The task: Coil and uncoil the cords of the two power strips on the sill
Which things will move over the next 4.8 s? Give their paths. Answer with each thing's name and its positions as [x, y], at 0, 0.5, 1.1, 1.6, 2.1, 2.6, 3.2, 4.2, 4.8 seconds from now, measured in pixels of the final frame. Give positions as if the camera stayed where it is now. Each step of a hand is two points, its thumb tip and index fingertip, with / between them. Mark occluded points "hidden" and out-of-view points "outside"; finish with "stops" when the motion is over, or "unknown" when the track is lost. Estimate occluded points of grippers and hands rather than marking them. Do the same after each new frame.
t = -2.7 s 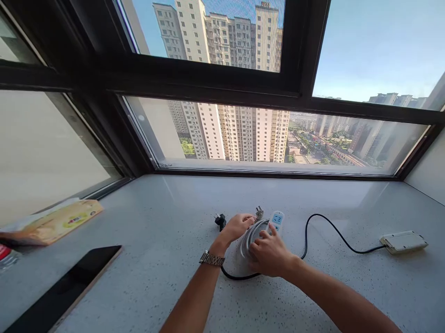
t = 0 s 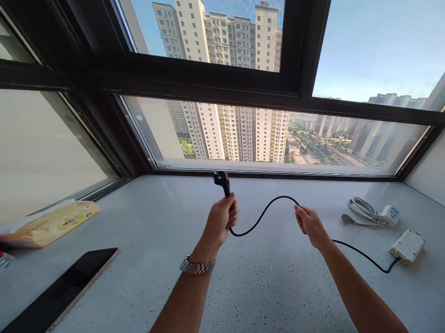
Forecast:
white power strip with black cord: [407, 247] [397, 247] [364, 246] [323, 246] [328, 240] [325, 242] [326, 248] stops
left hand: [238, 190]/[233, 207] [248, 192]/[246, 208] [169, 189]/[166, 210] [274, 208]/[273, 226] [282, 224]/[270, 228] [252, 195]/[247, 207] [243, 192]/[240, 217] [288, 238]/[278, 251] [294, 240]/[284, 250]
right hand: [294, 204]/[300, 219] [272, 242]/[282, 247] [291, 229]/[302, 242] [255, 264]/[265, 271] [263, 260]/[273, 268] [262, 251]/[275, 260] [270, 252]/[269, 254] [289, 214]/[284, 222] [282, 216]/[275, 217]

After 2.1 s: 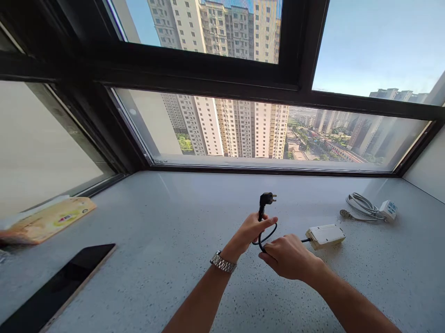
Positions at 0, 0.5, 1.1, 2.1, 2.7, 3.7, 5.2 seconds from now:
white power strip with black cord: [325, 236] [323, 238] [324, 244] [324, 246] [323, 246] [323, 247] [275, 245]
left hand: [280, 220]/[268, 224] [249, 191]/[244, 203] [240, 189]/[237, 213] [286, 234]/[275, 247] [292, 236]/[282, 245] [292, 236]/[286, 245] [258, 216]/[253, 221]
right hand: [261, 256]/[271, 263] [261, 247]/[273, 255] [268, 248]/[268, 249] [287, 210]/[282, 218] [281, 212]/[274, 213] [283, 212]/[288, 227] [281, 241]/[266, 247]

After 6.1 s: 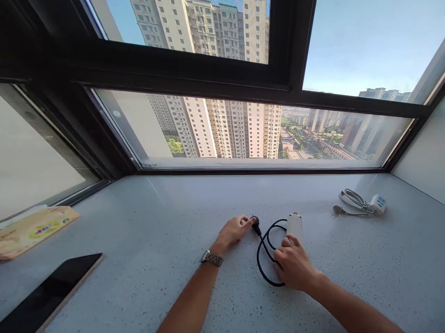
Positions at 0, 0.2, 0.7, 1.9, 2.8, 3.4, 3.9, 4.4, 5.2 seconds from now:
white power strip with black cord: [295, 239] [314, 240] [379, 247] [409, 257] stops
left hand: [257, 218]/[250, 224] [252, 214]/[250, 223] [252, 213]/[248, 224] [251, 217]/[247, 225] [249, 218]/[246, 225] [248, 219]/[245, 221] [249, 218]/[246, 221] [250, 218]/[246, 222] [251, 218]/[240, 229]
right hand: [275, 263]/[278, 266] [296, 265]/[301, 271] [366, 272]/[376, 281] [352, 255]/[346, 257] [334, 252]/[349, 271] [335, 253]/[352, 269] [335, 253]/[351, 270] [335, 253]/[351, 269] [321, 265]/[340, 271]

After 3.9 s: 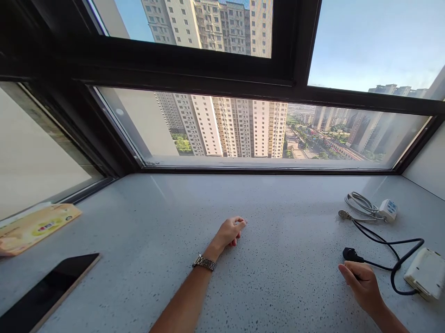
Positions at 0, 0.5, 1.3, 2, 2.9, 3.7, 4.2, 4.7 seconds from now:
left hand: [249, 220]/[246, 223] [250, 220]/[246, 224] [251, 220]/[240, 231] stops
right hand: [340, 264]/[358, 284] [340, 264]/[357, 283] [324, 275]/[344, 282] stops

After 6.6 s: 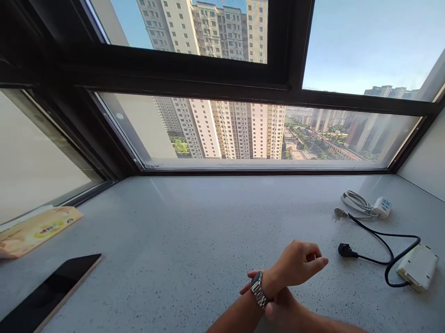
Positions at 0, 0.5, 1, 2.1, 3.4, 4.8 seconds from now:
left hand: [327, 262]/[321, 270] [339, 277]/[332, 284] [318, 259]/[312, 261] [319, 259]/[313, 265] [314, 254]/[310, 261] [308, 244]/[303, 253]

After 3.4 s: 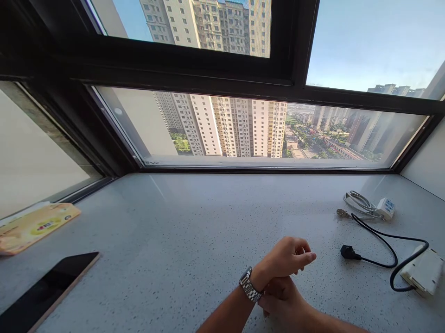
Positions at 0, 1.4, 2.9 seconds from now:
left hand: [316, 256]/[311, 263] [310, 245]/[305, 254] [310, 246]/[304, 257]
right hand: [258, 301]/[254, 297] [259, 292]/[255, 283] [266, 286]/[263, 305]

